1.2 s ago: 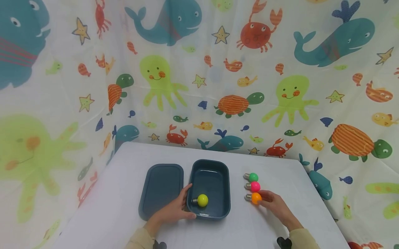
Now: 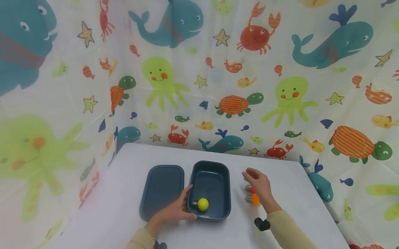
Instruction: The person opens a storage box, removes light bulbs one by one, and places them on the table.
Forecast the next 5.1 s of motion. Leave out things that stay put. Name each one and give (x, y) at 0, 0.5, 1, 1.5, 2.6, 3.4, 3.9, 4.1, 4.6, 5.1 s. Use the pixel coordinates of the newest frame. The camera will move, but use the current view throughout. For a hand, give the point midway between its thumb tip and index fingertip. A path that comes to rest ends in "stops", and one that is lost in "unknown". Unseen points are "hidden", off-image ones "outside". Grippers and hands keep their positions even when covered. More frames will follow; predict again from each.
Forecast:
yellow light bulb: (202, 204) (202, 204) (202, 204) (202, 204) (202, 204) (208, 215) (208, 210) (209, 205) (223, 193) (234, 191)
right hand: (242, 171) (228, 170) (220, 180) (210, 186) (205, 205) (205, 215) (205, 209) (206, 203) (221, 191) (232, 189)

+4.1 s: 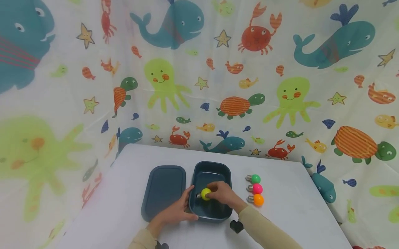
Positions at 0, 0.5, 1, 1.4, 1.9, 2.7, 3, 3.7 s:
yellow light bulb: (205, 194) (218, 185) (228, 183) (234, 184) (245, 188) (257, 198) (260, 206) (260, 213)
right hand: (202, 193) (216, 182) (227, 181) (232, 182) (243, 186) (256, 194) (258, 203) (257, 212)

